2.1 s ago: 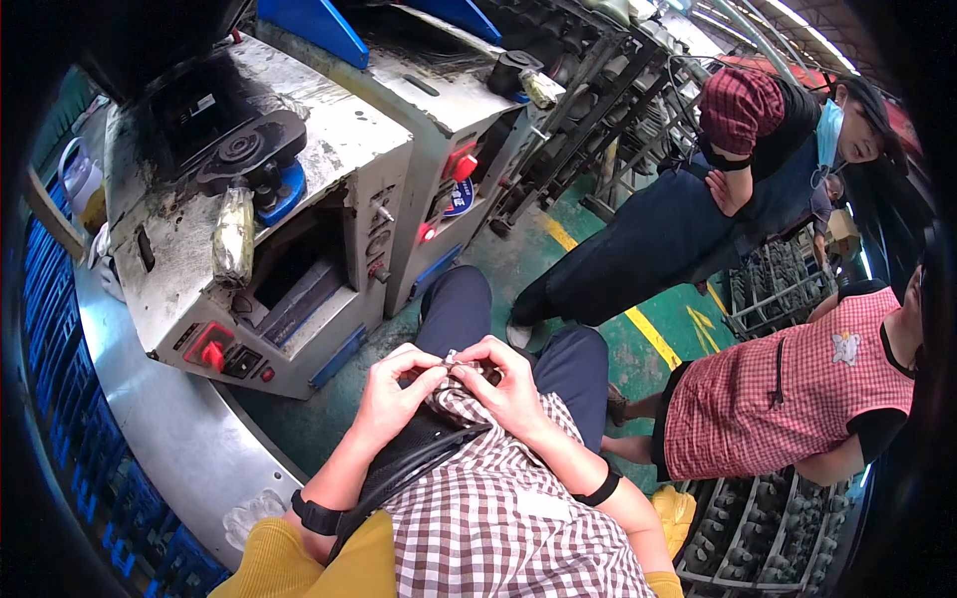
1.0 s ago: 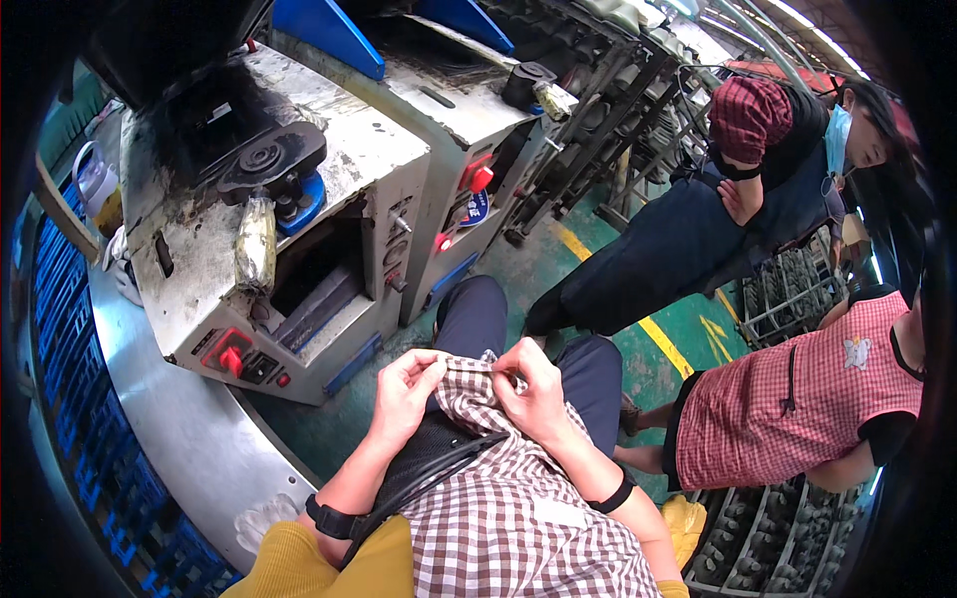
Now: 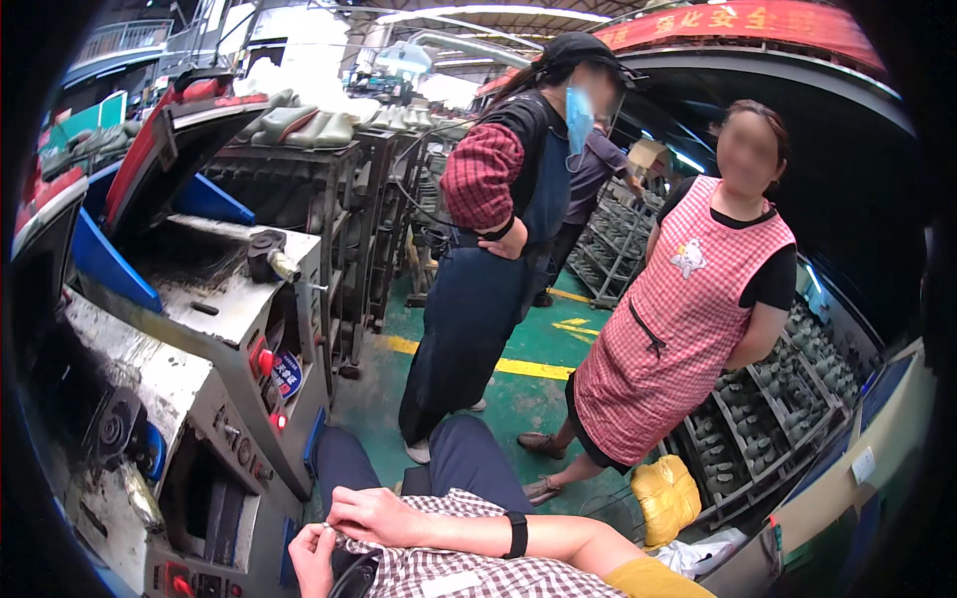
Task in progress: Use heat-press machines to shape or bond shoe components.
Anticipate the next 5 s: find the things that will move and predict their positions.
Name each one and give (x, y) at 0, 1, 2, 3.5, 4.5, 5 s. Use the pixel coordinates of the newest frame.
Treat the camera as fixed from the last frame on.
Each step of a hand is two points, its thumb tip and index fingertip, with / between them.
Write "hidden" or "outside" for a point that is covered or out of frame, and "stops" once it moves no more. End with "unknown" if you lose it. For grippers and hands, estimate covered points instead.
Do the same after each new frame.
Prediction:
left hand: (328, 527)/(330, 535) (310, 526)/(307, 520) (295, 527)/(297, 524) (305, 529)/(298, 519) (308, 529)/(300, 513) (305, 521)/(302, 515)
right hand: (339, 528)/(340, 519) (345, 515)/(340, 506) (350, 516)/(357, 509) (346, 506)/(348, 501) (346, 505)/(340, 500) (344, 502)/(350, 494)

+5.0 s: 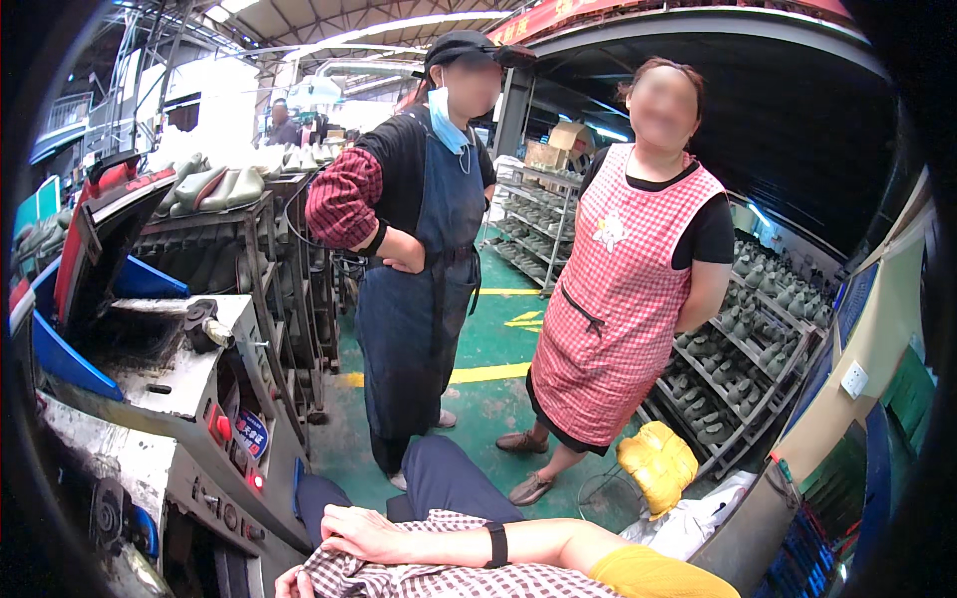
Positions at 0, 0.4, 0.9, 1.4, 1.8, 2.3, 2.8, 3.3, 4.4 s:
left hand: (301, 571)/(297, 566) (294, 573)/(286, 563) (317, 575)/(309, 562) (312, 576)/(298, 562) (315, 580)/(298, 566) (316, 577)/(305, 568) (295, 574)/(289, 568) (286, 578)/(279, 573) (291, 574)/(294, 563)
right hand: (327, 545)/(331, 537) (332, 534)/(325, 525) (339, 531)/(331, 525) (335, 540)/(331, 532) (339, 544)/(332, 541) (337, 556)/(335, 546) (336, 554)/(334, 546) (339, 525)/(339, 515) (332, 545)/(341, 530)

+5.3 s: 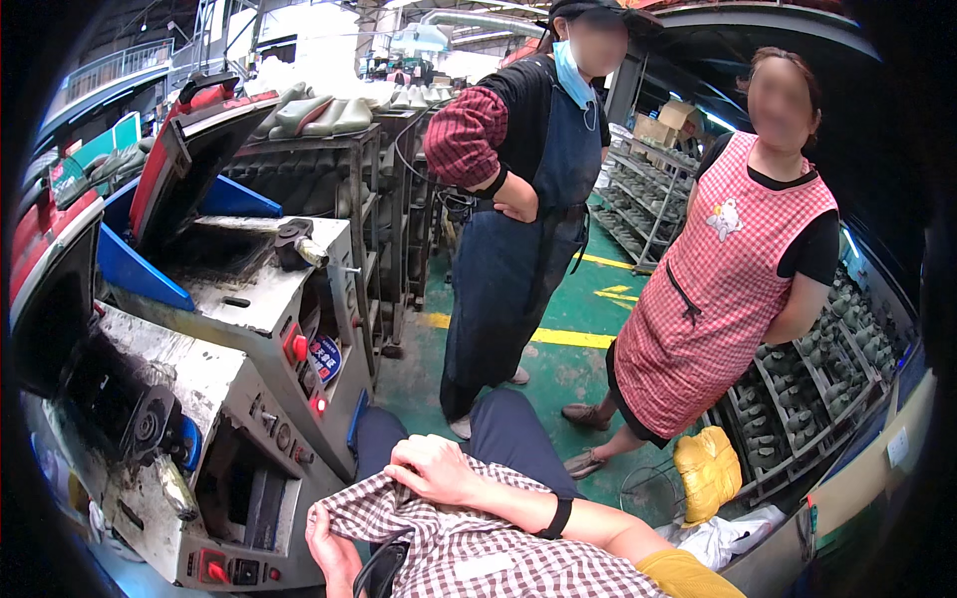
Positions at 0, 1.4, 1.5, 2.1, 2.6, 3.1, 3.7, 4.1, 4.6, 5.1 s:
left hand: (314, 502)/(326, 499) (320, 503)/(322, 503) (324, 507)/(322, 508) (369, 516)/(361, 497) (341, 505)/(346, 511) (330, 503)/(332, 501) (348, 503)/(336, 489) (379, 513)/(366, 492) (369, 509)/(369, 511) (354, 509)/(357, 509)
right hand: (388, 469)/(401, 465) (402, 448)/(411, 445) (403, 447)/(412, 444) (384, 506)/(389, 496) (386, 484)/(392, 478) (388, 471)/(398, 465) (387, 480)/(396, 471) (386, 509)/(391, 496) (398, 497)/(402, 485) (430, 499)/(433, 495)

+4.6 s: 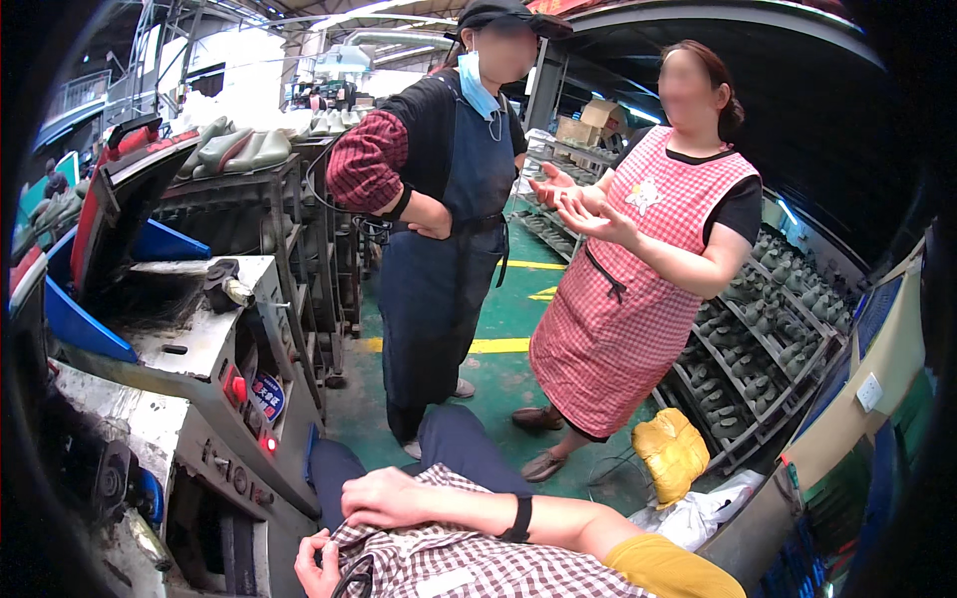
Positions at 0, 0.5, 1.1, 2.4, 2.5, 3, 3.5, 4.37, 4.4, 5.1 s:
left hand: (331, 541)/(333, 543) (317, 542)/(320, 542) (321, 554)/(305, 536) (316, 540)/(323, 543) (321, 542)/(326, 542) (324, 545)/(326, 545) (347, 551)/(345, 550) (346, 549)/(349, 553) (349, 548)/(351, 552) (325, 554)/(325, 555)
right hand: (355, 525)/(357, 513) (389, 523)/(391, 519) (392, 507)/(392, 500) (475, 402)/(482, 409) (477, 399)/(484, 407) (478, 409)/(480, 412) (487, 403)/(486, 398) (526, 389)/(531, 379) (531, 388)/(538, 378) (512, 420)/(506, 409)

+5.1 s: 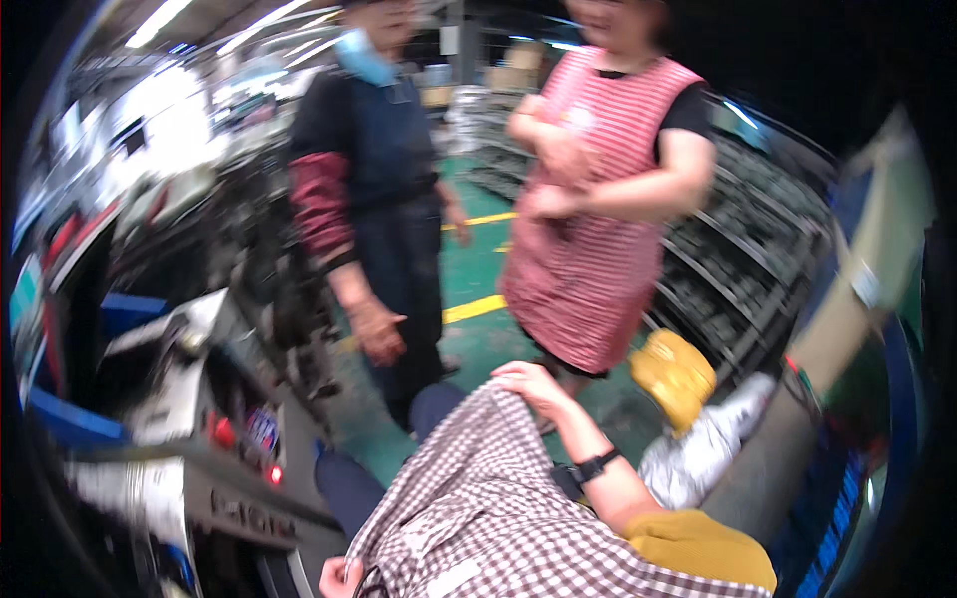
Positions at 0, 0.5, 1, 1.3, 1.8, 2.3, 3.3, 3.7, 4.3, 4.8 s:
left hand: (354, 561)/(355, 561) (386, 493)/(384, 495) (357, 551)/(361, 557) (353, 553)/(358, 558) (351, 553)/(357, 562) (346, 555)/(355, 564) (343, 555)/(351, 568) (339, 554)/(350, 567) (341, 552)/(346, 564) (351, 554)/(340, 556)
right hand: (500, 383)/(492, 373) (498, 379)/(500, 376) (530, 366)/(530, 365) (516, 366)/(515, 367) (528, 357)/(529, 361) (514, 365)/(514, 366) (518, 373)/(516, 372) (527, 368)/(520, 364) (539, 357)/(547, 347) (557, 354)/(562, 351)

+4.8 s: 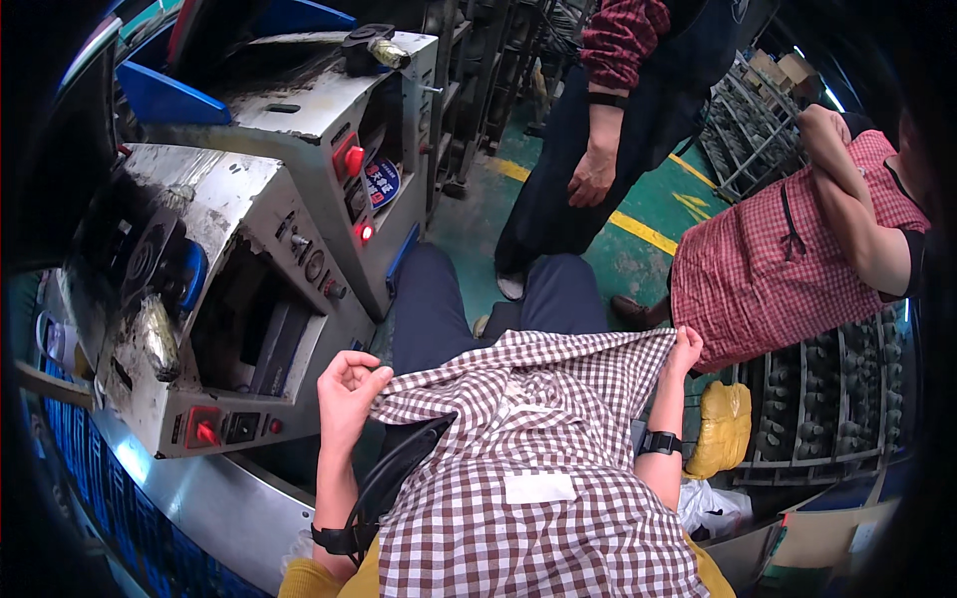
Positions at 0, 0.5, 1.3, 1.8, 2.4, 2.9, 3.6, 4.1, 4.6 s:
left hand: (388, 371)/(376, 366) (407, 390)/(399, 369) (390, 369)/(387, 364) (382, 369)/(378, 355) (382, 373)/(379, 380) (366, 358)/(364, 361) (344, 350)/(348, 340) (342, 355)/(344, 337) (362, 357)/(357, 353)
right hand: (681, 325)/(685, 326) (662, 294)/(666, 286) (530, 314)/(531, 312) (526, 321)/(525, 311) (539, 285)/(541, 286) (548, 286)/(549, 286) (526, 298)/(534, 297) (505, 323)/(510, 314) (508, 324)/(505, 316)

